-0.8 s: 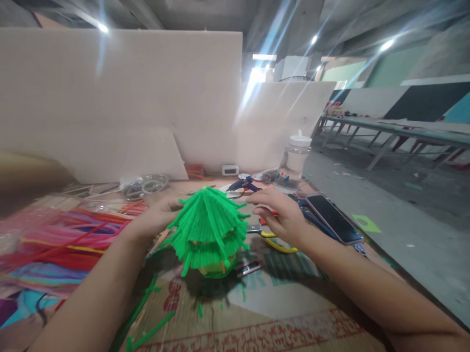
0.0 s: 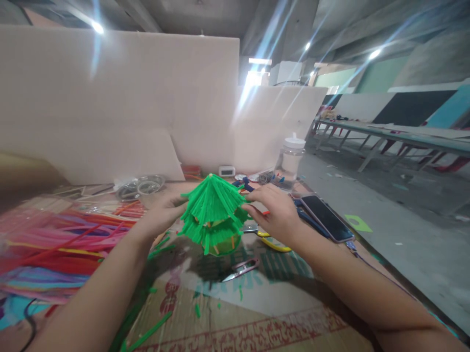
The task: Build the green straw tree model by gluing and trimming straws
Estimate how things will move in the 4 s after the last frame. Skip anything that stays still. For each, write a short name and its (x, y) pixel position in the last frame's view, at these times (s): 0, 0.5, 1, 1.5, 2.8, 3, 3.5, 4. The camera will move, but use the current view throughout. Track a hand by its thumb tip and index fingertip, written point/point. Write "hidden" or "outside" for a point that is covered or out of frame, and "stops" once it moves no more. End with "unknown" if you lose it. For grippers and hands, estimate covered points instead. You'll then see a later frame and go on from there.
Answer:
green straw tree model: (214, 214) (218, 212) (219, 204) (224, 200) (209, 193) stops
left hand: (198, 203)/(205, 203) (203, 202)/(211, 201) (204, 198)/(210, 195) (211, 196)/(215, 195) (196, 194)/(200, 189) (197, 194)/(201, 190) (201, 195)/(203, 192) (202, 196)/(205, 194)
right hand: (245, 208)/(246, 206) (246, 221)/(236, 219) (244, 207)/(248, 208) (247, 193)/(247, 201) (220, 181)/(231, 187) (223, 176)/(232, 186) (218, 192)/(225, 200) (221, 180)/(230, 190)

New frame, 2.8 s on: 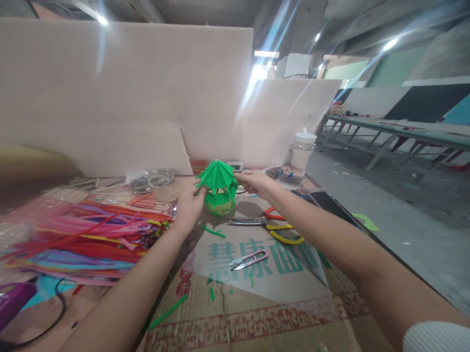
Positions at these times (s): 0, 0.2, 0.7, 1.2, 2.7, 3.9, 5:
green straw tree model: (219, 187) (219, 187) (221, 188) (221, 188) (236, 173) (223, 191) (220, 200)
left hand: (207, 187)/(210, 183) (208, 187)/(211, 183) (212, 188)/(213, 186) (213, 189)/(215, 187) (218, 174)/(218, 170) (211, 183)/(211, 179) (209, 185)/(211, 177)
right hand: (230, 175)/(241, 181) (233, 170)/(241, 180) (229, 185)/(236, 193) (232, 174)/(240, 184) (228, 190)/(230, 195) (231, 180)/(244, 193) (236, 191)/(240, 201)

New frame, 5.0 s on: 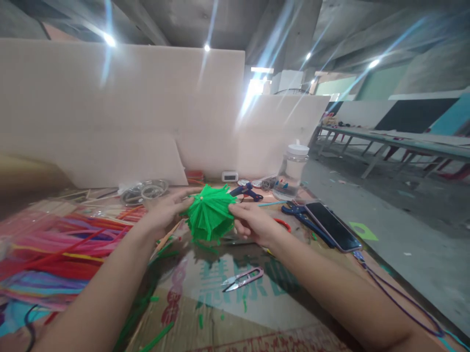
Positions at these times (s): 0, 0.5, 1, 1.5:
green straw tree model: (211, 214) (215, 210) (220, 203) (222, 198)
left hand: (200, 199)/(203, 190) (199, 192)/(196, 188) (212, 205)/(212, 188) (215, 207)/(214, 183)

